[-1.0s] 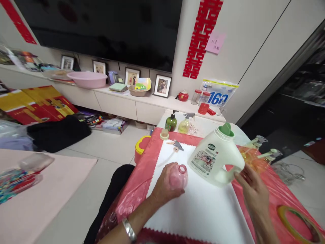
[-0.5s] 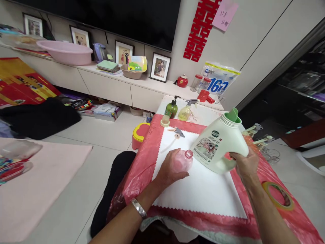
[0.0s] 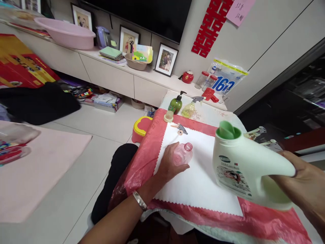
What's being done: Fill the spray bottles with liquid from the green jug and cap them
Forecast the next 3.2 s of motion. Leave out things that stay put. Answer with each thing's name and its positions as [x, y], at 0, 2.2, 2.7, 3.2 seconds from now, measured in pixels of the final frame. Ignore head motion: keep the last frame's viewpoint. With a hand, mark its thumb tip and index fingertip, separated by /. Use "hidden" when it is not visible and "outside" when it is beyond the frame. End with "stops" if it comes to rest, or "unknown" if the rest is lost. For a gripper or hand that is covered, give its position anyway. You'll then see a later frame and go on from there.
pale green detergent jug: [250, 168] hidden [248, 173] [252, 174]

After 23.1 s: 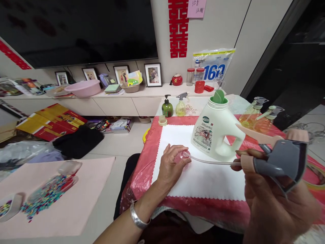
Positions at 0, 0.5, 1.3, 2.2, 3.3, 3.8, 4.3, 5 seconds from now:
pink translucent bottle: [182, 158] [187, 162] [187, 160] [185, 159] [183, 163] [182, 164] stops
grey and pink spray head: [279, 161] [217, 147] [204, 144] [196, 147] [186, 146] stops
left hand: [190, 158]/[188, 150] [196, 162]/[194, 153] [196, 159]/[193, 151] [195, 157]/[191, 151] [182, 151]/[183, 149] stops
right hand: [243, 163]/[252, 158] [207, 157]/[209, 150] [198, 153]/[198, 148] [192, 154]/[191, 151] [186, 154]/[182, 152] [186, 155]/[182, 151] [186, 156]/[184, 152] [186, 156]/[183, 149]

